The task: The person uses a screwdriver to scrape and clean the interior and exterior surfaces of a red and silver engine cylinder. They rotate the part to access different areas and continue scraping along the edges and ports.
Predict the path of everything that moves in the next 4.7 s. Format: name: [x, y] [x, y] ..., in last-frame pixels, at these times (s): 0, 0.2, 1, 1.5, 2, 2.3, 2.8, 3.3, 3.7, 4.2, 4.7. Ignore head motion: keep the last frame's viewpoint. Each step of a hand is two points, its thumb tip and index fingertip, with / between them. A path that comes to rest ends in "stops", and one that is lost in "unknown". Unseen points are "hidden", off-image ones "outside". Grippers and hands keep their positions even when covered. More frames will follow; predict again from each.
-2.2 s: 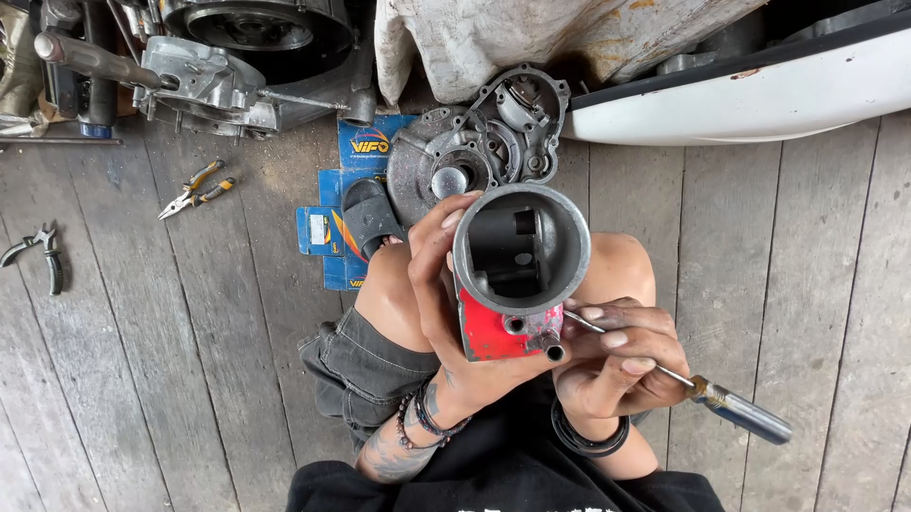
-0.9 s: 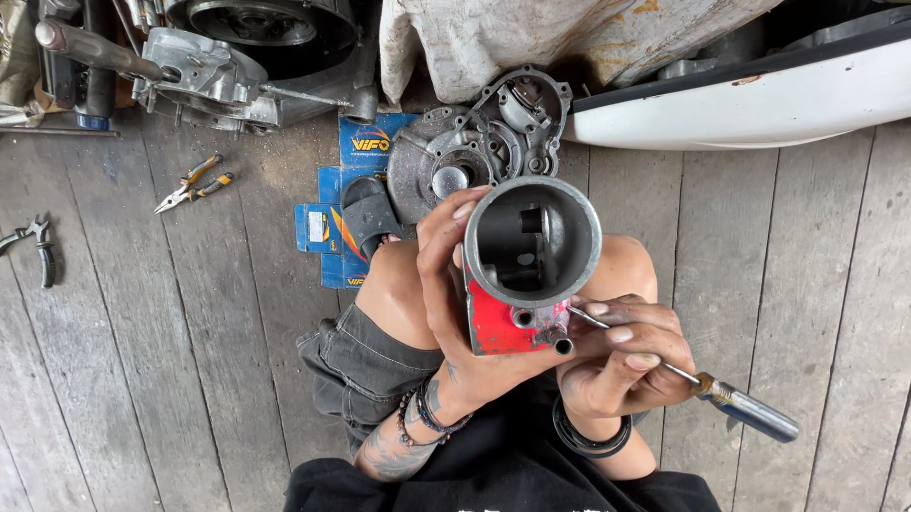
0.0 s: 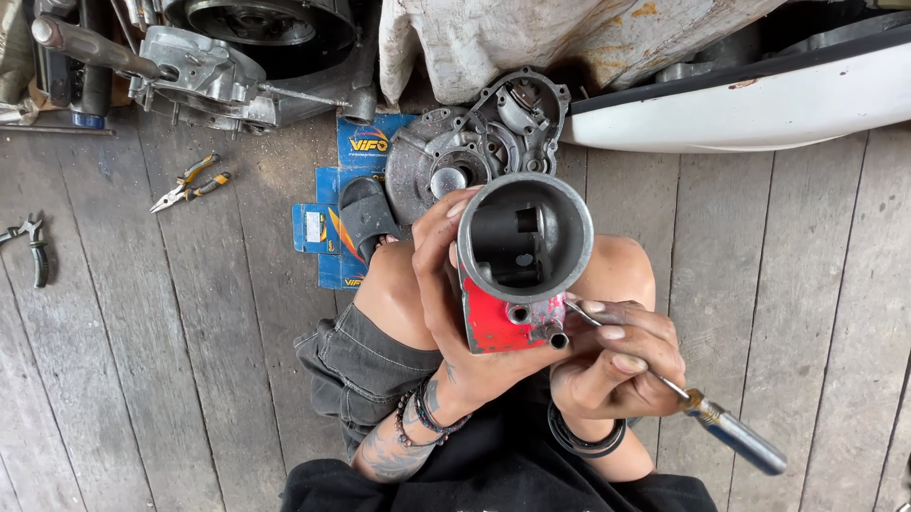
screwdriver with blue and amber handle: [686, 395] [682, 394] [674, 397] [673, 416] [677, 414] [674, 414] [679, 402] [680, 392] [684, 395] [684, 415] [678, 397]
left hand: [586, 320]/[466, 222] [588, 311]/[458, 218] [585, 323]/[460, 226] [577, 318]/[462, 224] [581, 303]/[463, 227] [576, 321]/[467, 229] [582, 320]/[470, 229] [576, 304]/[461, 227] [568, 309]/[463, 233] [570, 315]/[460, 229] [579, 318]/[468, 232]
right hand: [637, 354]/[614, 341] [630, 349]/[610, 336] [631, 356]/[606, 343] [629, 372]/[610, 358] [633, 377]/[606, 357] [631, 378]/[608, 360] [635, 353]/[614, 338] [639, 363]/[612, 345] [640, 368]/[615, 353] [638, 390]/[616, 376] [639, 354]/[614, 347]

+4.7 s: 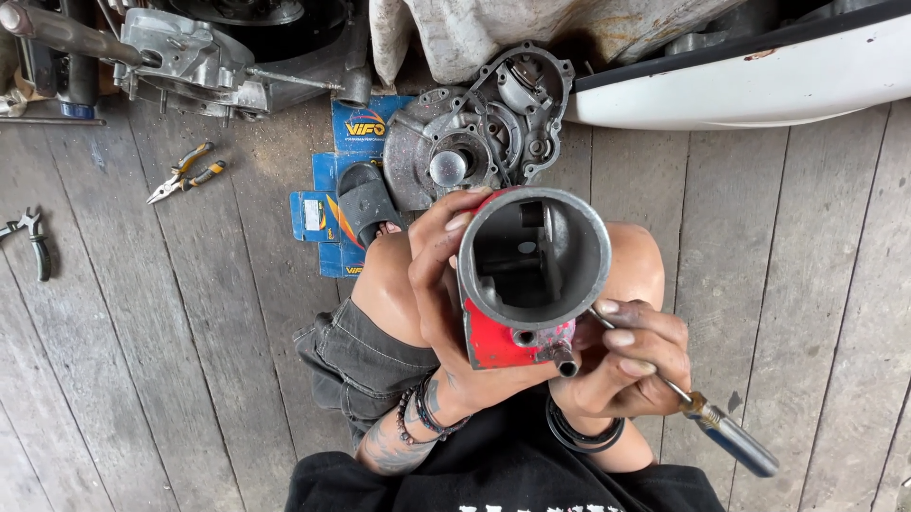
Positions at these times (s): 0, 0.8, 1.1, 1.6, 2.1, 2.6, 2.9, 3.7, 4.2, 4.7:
red and silver metal cylinder housing: [530, 280] [521, 281] [519, 278] [550, 285] [543, 282] [534, 281] [541, 290] [544, 279] [540, 282] [531, 288]
screwdriver with blue and amber handle: [688, 398] [686, 404] [684, 400] [707, 411] [726, 452] [700, 440] [722, 430] [729, 486] [696, 450] [709, 452]
left hand: [583, 324]/[462, 234] [575, 327]/[455, 235] [578, 326]/[457, 231] [592, 365]/[485, 233] [577, 365]/[480, 241] [573, 359]/[475, 241] [573, 368]/[479, 250] [570, 351]/[489, 245] [578, 349]/[475, 241] [565, 362]/[473, 243]
right hand: [647, 354]/[619, 344] [640, 370]/[619, 355] [639, 370]/[613, 351] [654, 383]/[643, 373] [674, 400]/[646, 384] [656, 398]/[632, 384] [662, 377]/[646, 351] [650, 380]/[641, 397] [644, 378]/[636, 358] [650, 404]/[639, 377]

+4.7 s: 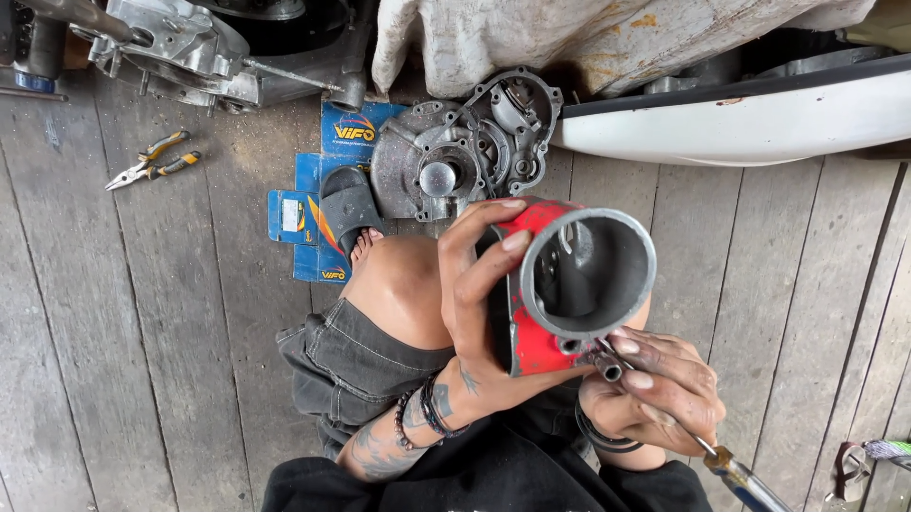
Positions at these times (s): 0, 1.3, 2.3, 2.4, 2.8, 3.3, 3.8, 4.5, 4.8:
screwdriver with blue and amber handle: [712, 452] [740, 422] [708, 464] [701, 469] [700, 471] [704, 468] [706, 463] [705, 459] [758, 465]
left hand: [603, 359]/[519, 241] [605, 356]/[530, 245] [595, 355]/[528, 249] [593, 356]/[525, 249] [592, 341]/[530, 252] [595, 330]/[532, 244] [609, 351]/[525, 240] [598, 338]/[531, 252] [595, 347]/[538, 247]
right hand: [658, 406]/[643, 382] [678, 390]/[665, 377] [639, 390]/[639, 391] [614, 384]/[632, 397] [614, 381]/[641, 400] [626, 376]/[640, 390] [629, 381]/[634, 385] [613, 385]/[636, 387] [633, 398]/[648, 392]

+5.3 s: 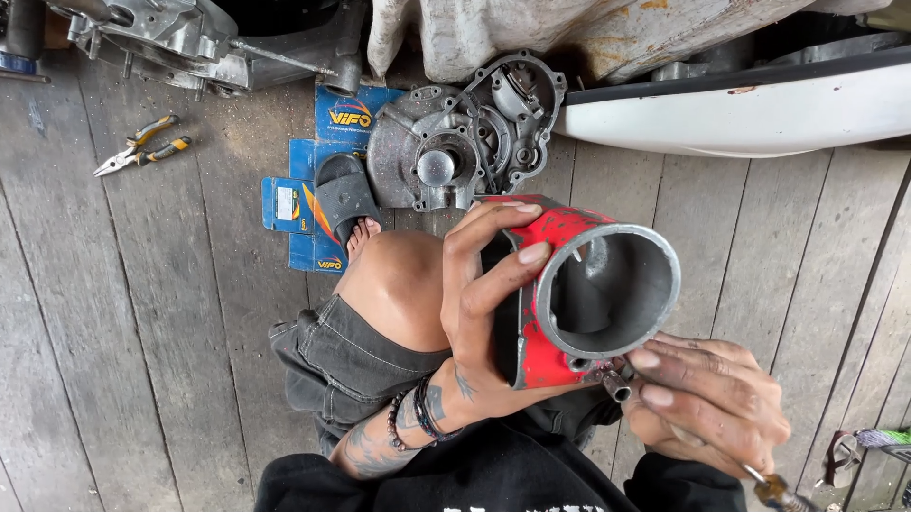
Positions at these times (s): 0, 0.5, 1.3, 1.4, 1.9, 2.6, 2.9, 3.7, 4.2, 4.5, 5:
screwdriver with blue and amber handle: [762, 479] [758, 473] [759, 467] [757, 471] [766, 450] [778, 416] [790, 400] [783, 388] [781, 383] [779, 370] [768, 435]
left hand: [603, 365]/[533, 255] [605, 366]/[533, 253] [605, 373]/[531, 249] [607, 369]/[531, 252] [596, 371]/[527, 259] [599, 377]/[527, 257] [604, 375]/[524, 250] [603, 377]/[529, 256] [599, 376]/[532, 260] [598, 384]/[530, 256] [605, 371]/[526, 251]
right hand: [634, 384]/[662, 392] [662, 387]/[656, 392] [680, 404]/[658, 389] [673, 417]/[646, 394] [645, 398]/[649, 396] [710, 399]/[675, 377] [732, 399]/[674, 380] [727, 385]/[682, 370] [728, 382]/[679, 373] [731, 375]/[677, 369] [718, 413]/[668, 395]

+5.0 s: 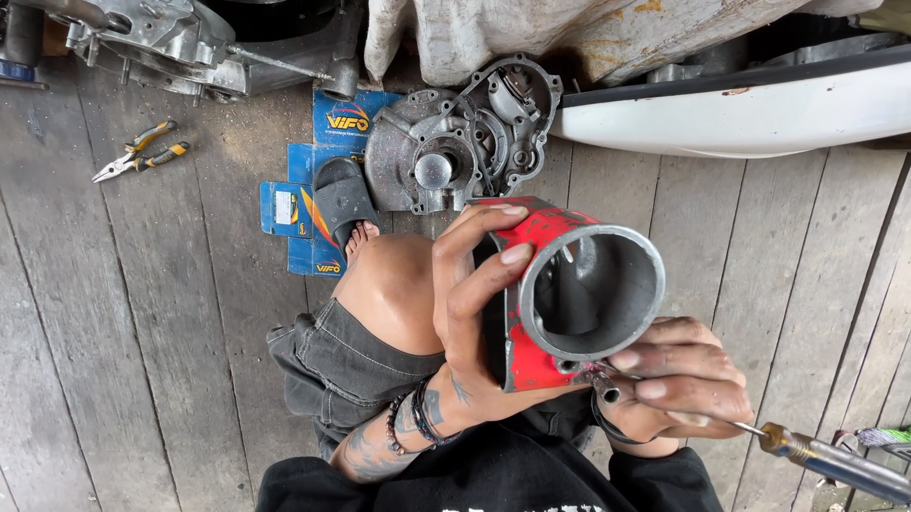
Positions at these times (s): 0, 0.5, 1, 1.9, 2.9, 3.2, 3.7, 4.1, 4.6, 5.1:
red and silver metal cylinder housing: [572, 294] [574, 295] [576, 300] [568, 294] [567, 300] [566, 299] [462, 289] [492, 304] [569, 254] [519, 119]
screwdriver with blue and amber handle: [762, 434] [755, 427] [768, 419] [721, 493] [735, 501] [770, 413] [857, 288] outside [859, 325] [634, 137]
left hand: [597, 372]/[518, 254] [596, 376]/[523, 257] [595, 388]/[520, 262] [591, 370]/[515, 257] [587, 374]/[513, 260] [593, 381]/[509, 259] [451, 394]/[367, 204] [384, 344]/[435, 229] [469, 204]/[516, 69] [488, 33]/outside
right hand: [711, 413]/[662, 395] [688, 400]/[661, 385] [706, 408]/[694, 388] [637, 392]/[644, 392] [614, 413]/[641, 400] [663, 324]/[671, 336] [849, 276]/[803, 263] [870, 408]/[857, 355] [825, 293]/[756, 151] [560, 134]/[586, 92]

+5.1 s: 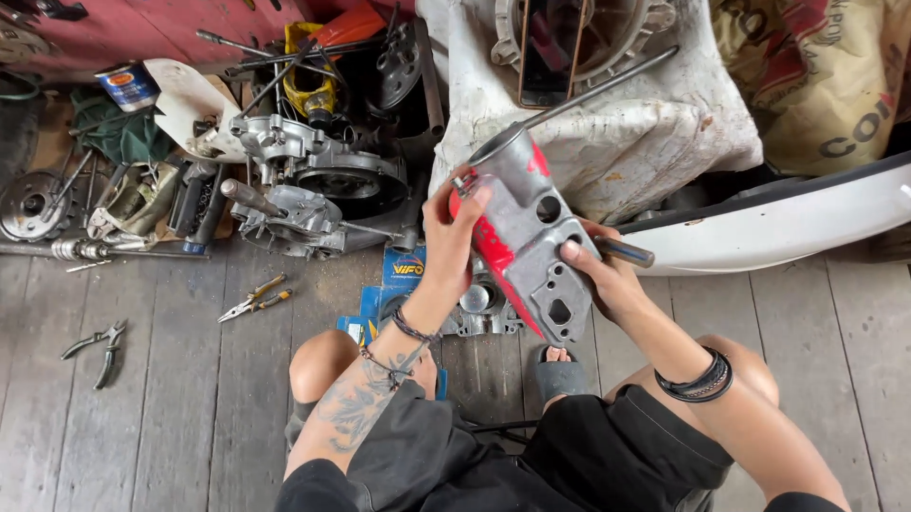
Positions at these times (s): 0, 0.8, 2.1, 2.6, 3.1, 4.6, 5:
red and silver metal cylinder housing: [522, 235] [586, 195] [588, 180] [560, 192] [550, 223] [552, 204] [541, 206]
screwdriver with blue and amber handle: [601, 243] [669, 234] [668, 213] [651, 215] [647, 234] [685, 328] [653, 323]
left hand: [496, 190]/[482, 166] [554, 166]/[518, 110] [496, 144]/[496, 138] [492, 145]/[481, 123] [487, 203]/[482, 169] [531, 296]/[491, 179] [523, 291]/[479, 182]
right hand: [550, 243]/[567, 223] [613, 227]/[633, 190] [626, 213]/[621, 176] [610, 222]/[596, 183] [602, 253]/[595, 200] [624, 299]/[641, 283] [580, 284]/[607, 282]

